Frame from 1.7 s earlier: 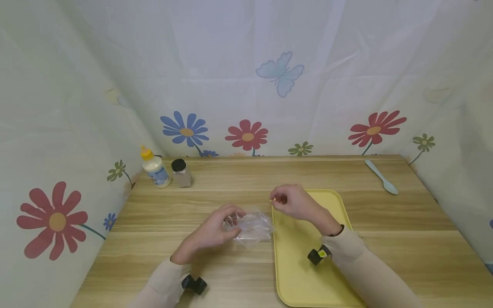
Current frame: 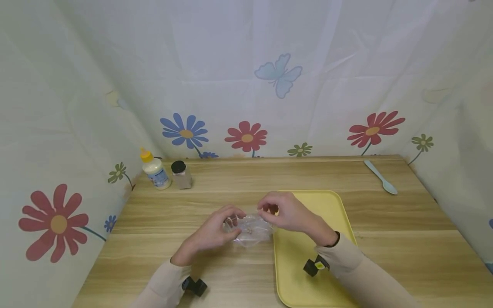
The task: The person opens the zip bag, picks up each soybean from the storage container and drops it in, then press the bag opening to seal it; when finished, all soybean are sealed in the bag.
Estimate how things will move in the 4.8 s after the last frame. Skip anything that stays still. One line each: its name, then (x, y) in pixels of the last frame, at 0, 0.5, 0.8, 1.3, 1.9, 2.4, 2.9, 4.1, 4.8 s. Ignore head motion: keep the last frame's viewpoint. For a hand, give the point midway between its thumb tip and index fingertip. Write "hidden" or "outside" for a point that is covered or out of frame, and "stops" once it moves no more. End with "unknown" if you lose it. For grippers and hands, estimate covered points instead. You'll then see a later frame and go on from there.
right hand: (254, 212) (257, 209) (259, 205) (264, 200) (267, 195) (270, 194) (271, 195) stops

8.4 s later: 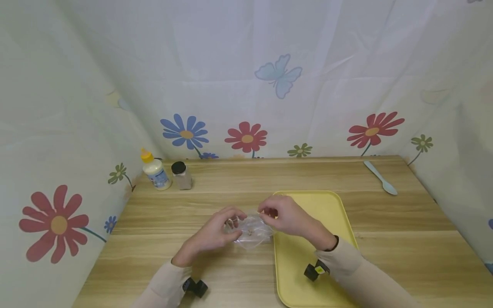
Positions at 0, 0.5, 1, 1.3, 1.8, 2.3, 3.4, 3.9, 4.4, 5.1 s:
soybean: (260, 213) (257, 218) (250, 233) (250, 233) (250, 233) (250, 233) hidden hidden hidden hidden
right hand: (255, 213) (252, 218) (254, 215) (256, 212) (261, 204) (266, 199) (272, 195) stops

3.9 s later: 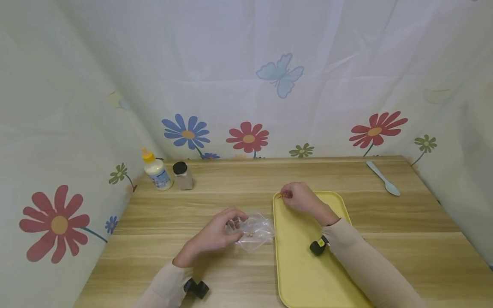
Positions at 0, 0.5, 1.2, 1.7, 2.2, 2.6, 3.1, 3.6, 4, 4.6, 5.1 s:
soybean: hidden (282, 197) (282, 197) (283, 198) (282, 197) (281, 197) (277, 200) (273, 204) (269, 206) (263, 214) (259, 219)
right hand: (277, 195) (277, 197) (277, 198) (278, 197) (277, 197) (276, 196) (271, 200) (268, 205) (264, 207) (258, 215) (254, 220)

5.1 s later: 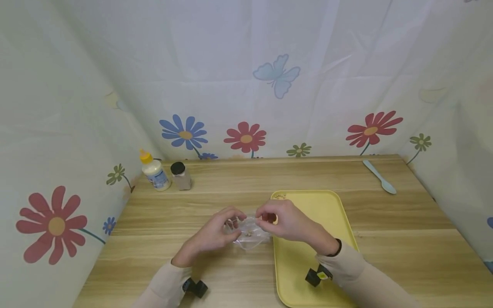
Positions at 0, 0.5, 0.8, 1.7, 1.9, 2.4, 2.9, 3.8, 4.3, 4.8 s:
soybean: (257, 218) (251, 234) (251, 234) (251, 234) hidden hidden hidden hidden hidden hidden
right hand: (252, 219) (253, 218) (256, 214) (267, 199) (269, 198) (274, 196) (278, 194) stops

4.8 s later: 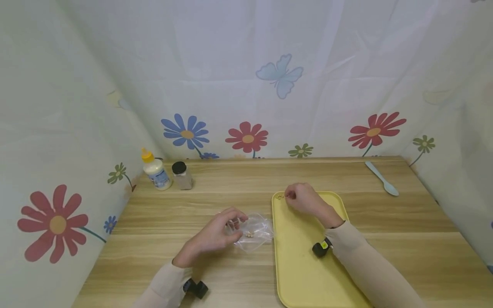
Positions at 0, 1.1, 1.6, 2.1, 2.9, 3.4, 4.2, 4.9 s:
soybean: (287, 198) (280, 201) (273, 211) (264, 219) (257, 224) (251, 236) stops
right hand: (281, 197) (274, 200) (267, 210) (259, 219) (254, 224) (255, 222) (264, 207) (273, 197)

